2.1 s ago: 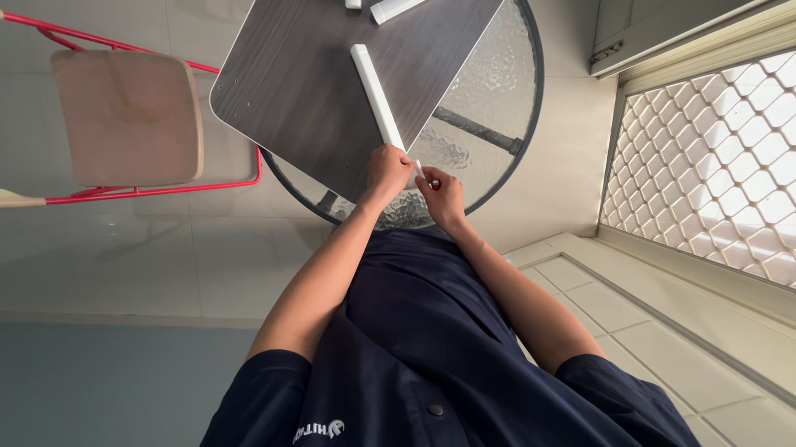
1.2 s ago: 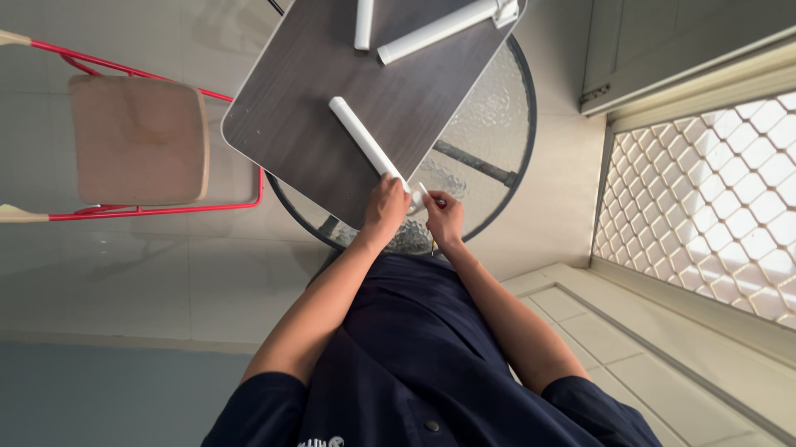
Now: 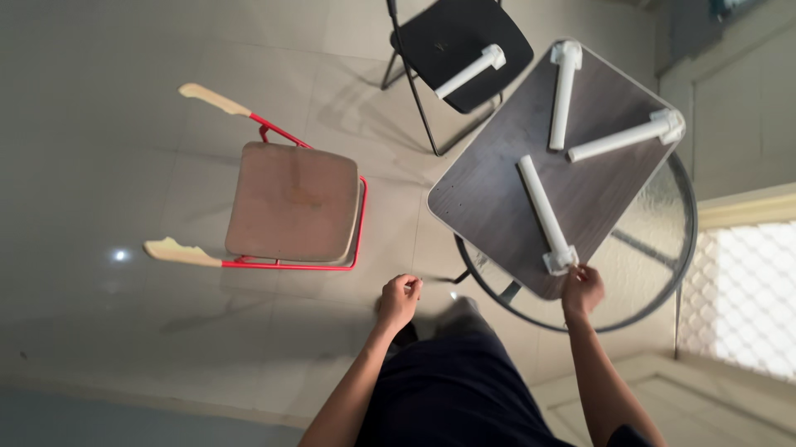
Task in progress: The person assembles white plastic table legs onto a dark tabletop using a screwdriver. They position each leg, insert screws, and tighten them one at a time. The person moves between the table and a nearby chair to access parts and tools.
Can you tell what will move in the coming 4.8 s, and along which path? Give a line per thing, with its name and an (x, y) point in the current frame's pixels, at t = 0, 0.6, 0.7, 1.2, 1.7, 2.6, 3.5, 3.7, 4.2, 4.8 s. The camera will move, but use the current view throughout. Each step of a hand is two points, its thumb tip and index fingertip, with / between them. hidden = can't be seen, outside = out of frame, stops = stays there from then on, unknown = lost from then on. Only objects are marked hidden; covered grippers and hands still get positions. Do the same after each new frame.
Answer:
red and yellow screwdriver: hidden hidden hidden (462, 183) (458, 177) (484, 213) (489, 230) (502, 257) hidden hidden
white plastic table leg: (546, 216) (546, 216) (546, 216) (546, 216) (546, 216) (529, 187) (589, 120) (603, 136) (593, 104) (502, 18)
small metal screw: hidden (439, 217) (443, 206) (451, 151) hidden hidden hidden hidden hidden hidden
left hand: (419, 282)/(418, 286) (437, 216)/(442, 221) (439, 209)/(444, 214) (450, 153)/(450, 158) (375, 92)/(375, 96) (369, 77)/(361, 79) (524, 212)/(528, 200) (543, 223)/(542, 210) (536, 189)/(532, 173) (461, 109)/(457, 94)
right hand: (573, 262)/(580, 261) (445, 215)/(441, 213) (448, 206)/(444, 203) (455, 150)/(451, 153) (486, 144)/(475, 155) (512, 191)/(501, 200) (481, 217)/(495, 218) (494, 239)/(501, 241) (493, 215)/(496, 211) (446, 123)/(453, 120)

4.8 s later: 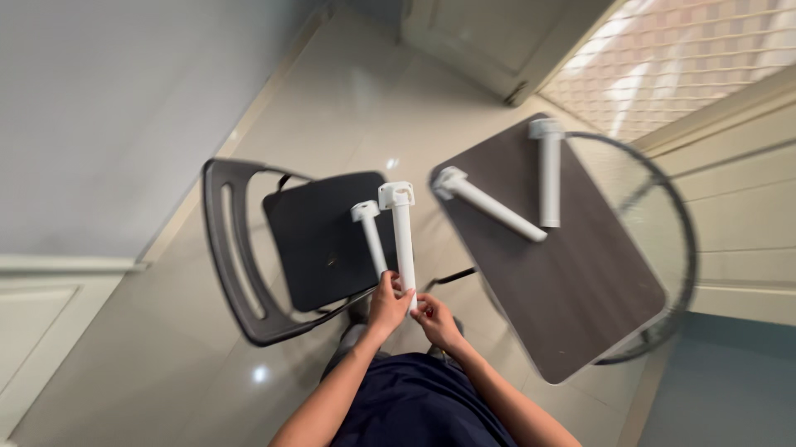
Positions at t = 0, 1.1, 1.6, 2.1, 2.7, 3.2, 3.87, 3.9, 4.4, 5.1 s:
dark wood-grain tabletop: (550, 246) (550, 246) (550, 246) (550, 246) (501, 229) (526, 239) (573, 241) (571, 241) (575, 223) (553, 179)
red and yellow screwdriver: hidden hidden hidden hidden (538, 365) (562, 418) (626, 383) (611, 382) (539, 325) (497, 227)
white plastic table leg: (403, 242) (358, 186) (361, 184) (335, 146) stops
white plastic table leg: (373, 238) (374, 211) (375, 195) (350, 149) stops
left hand: (412, 295)/(397, 281) (365, 238)/(356, 233) (368, 236)/(358, 230) (387, 259)/(378, 246) (467, 242)/(448, 243) (500, 287)/(487, 292) (450, 224)/(439, 215) (449, 223)/(439, 216) (449, 223)/(439, 215) (450, 228)/(476, 200)
right hand: (410, 313)/(411, 302) (377, 257)/(390, 251) (378, 248)/(384, 247) (414, 261)/(417, 255) (527, 349)/(525, 372) (576, 374)/(569, 390) (631, 359)/(626, 370) (619, 355)/(614, 366) (552, 302)/(556, 314) (497, 225)/(502, 228)

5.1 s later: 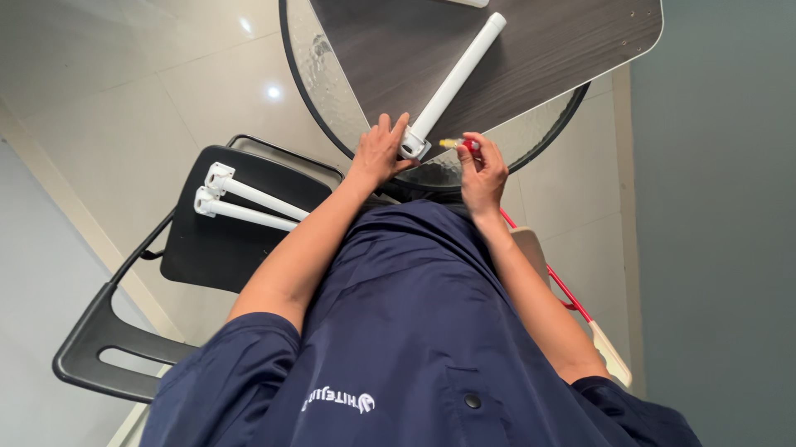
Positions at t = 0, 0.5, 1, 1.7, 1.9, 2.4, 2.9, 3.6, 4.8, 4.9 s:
red and yellow screwdriver: (460, 144) (448, 139) (439, 141) stops
right hand: (458, 145)/(465, 135) (446, 142)/(454, 131) (434, 138)/(445, 139) (439, 146)/(436, 133) (430, 145)/(443, 140) (426, 146)/(431, 129) (437, 140)/(431, 116) (436, 144)/(443, 131) (430, 134)/(443, 123) (435, 130)/(442, 125)

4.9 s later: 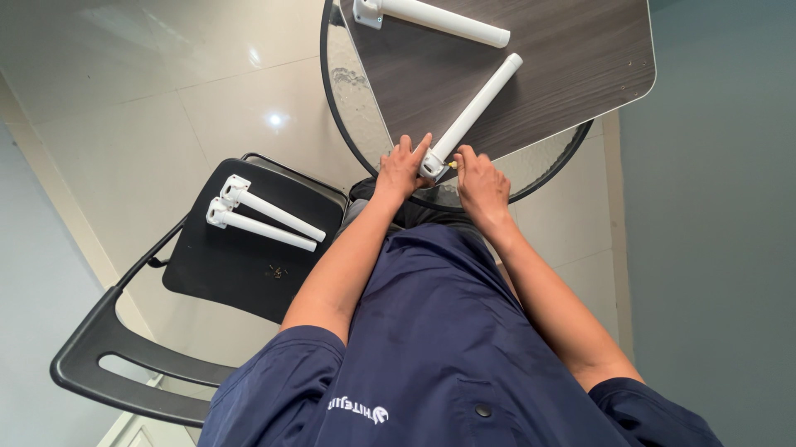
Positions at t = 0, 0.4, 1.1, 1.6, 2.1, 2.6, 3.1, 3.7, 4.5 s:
right hand: (457, 158)/(462, 153) (462, 171)/(454, 147) (467, 172)/(468, 155) (465, 174)/(454, 161) (463, 168)/(463, 153) (466, 171)/(464, 155) (469, 168)/(472, 138) (468, 168)/(465, 148) (449, 153)/(452, 146)

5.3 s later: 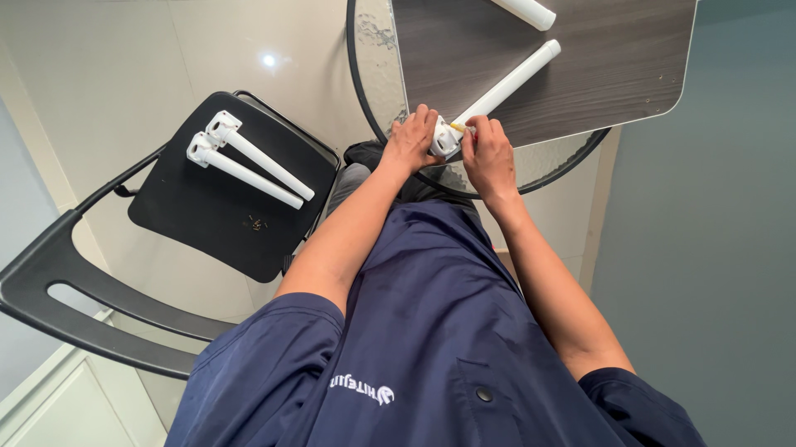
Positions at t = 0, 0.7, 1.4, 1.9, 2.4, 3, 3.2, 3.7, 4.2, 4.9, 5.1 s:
right hand: (466, 132)/(470, 123) (465, 119)/(476, 138) (460, 132)/(468, 119) (458, 132)/(469, 136) (450, 127)/(462, 118) (459, 127)/(465, 116) (464, 119)/(478, 108) (469, 131)/(475, 121) (476, 131)/(483, 115) (468, 128)/(478, 124) (464, 134)/(467, 119)

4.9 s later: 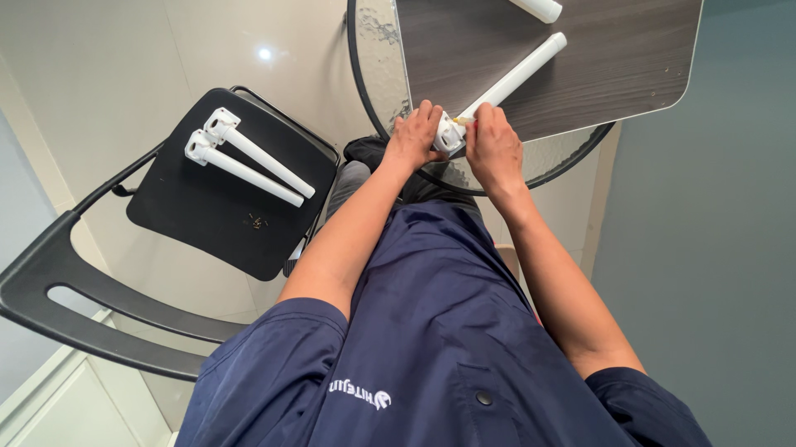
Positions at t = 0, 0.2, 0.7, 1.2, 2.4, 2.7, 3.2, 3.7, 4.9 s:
left hand: (442, 159)/(438, 115) (441, 159)/(439, 115) (442, 158)/(439, 115) (443, 158)/(440, 113) (465, 133)/(474, 94) (466, 134)/(469, 116) (463, 129)/(473, 118) (461, 131)/(482, 107) (465, 134)/(474, 114)
right hand: (468, 124)/(478, 120) (465, 130)/(468, 115) (466, 128)/(461, 109) (471, 127)/(473, 100) (476, 117)/(485, 115) (468, 121)/(477, 132) (474, 122)/(484, 129) (482, 133)/(468, 117) (474, 125)/(484, 130)

